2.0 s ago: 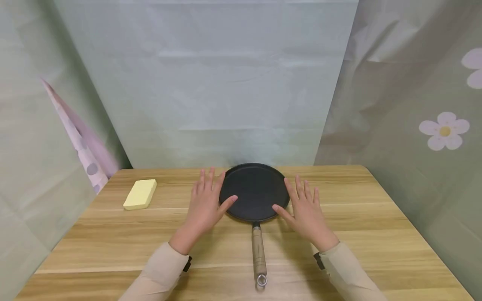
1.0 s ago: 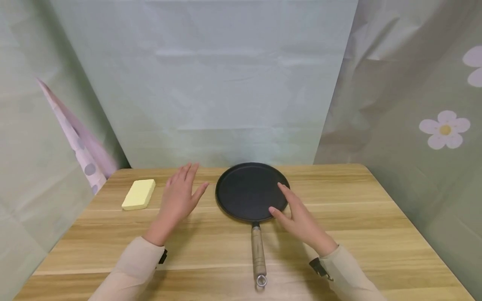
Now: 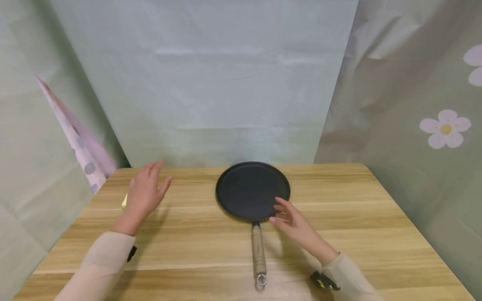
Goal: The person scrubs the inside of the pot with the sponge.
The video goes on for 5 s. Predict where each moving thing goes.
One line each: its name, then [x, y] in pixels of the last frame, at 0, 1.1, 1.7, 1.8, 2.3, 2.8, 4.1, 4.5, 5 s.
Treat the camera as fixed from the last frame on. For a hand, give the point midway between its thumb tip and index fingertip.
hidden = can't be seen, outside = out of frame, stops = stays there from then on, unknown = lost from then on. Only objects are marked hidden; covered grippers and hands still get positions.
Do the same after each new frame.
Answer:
yellow sponge: [136, 195] [136, 195] [140, 191] [140, 191] [141, 191] [143, 187] [182, 173] [196, 171] [214, 172]
left hand: [157, 170] [139, 181] [139, 190] [139, 190] [138, 192] [139, 188] [177, 175] [191, 174] [208, 176]
right hand: [265, 209] [257, 227] [252, 233] [251, 235] [250, 238] stops

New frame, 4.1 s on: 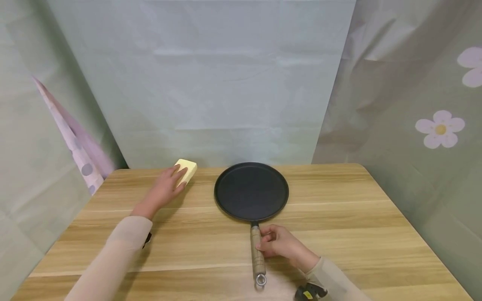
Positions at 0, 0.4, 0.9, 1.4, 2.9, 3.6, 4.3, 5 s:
yellow sponge: [182, 173] [195, 171] [213, 172] [227, 176] [242, 192] [244, 195] [250, 200] [257, 201]
left hand: [176, 176] [190, 175] [207, 177] [220, 181] [235, 197] [237, 202] [243, 208] [250, 209]

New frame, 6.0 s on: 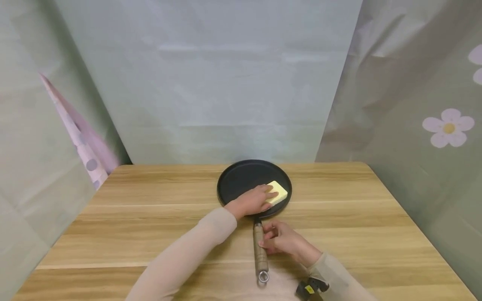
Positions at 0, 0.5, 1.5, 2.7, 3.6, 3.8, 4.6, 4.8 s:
yellow sponge: [272, 194] [275, 189] [275, 181] [261, 173] [247, 172] [245, 172] [239, 174] [239, 176]

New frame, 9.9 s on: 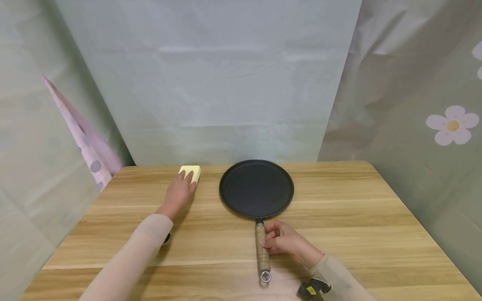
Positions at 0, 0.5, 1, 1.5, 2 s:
yellow sponge: [188, 177] [177, 180] [166, 182] [163, 185] [163, 185]
left hand: [184, 177] [173, 180] [163, 182] [160, 184] [160, 185]

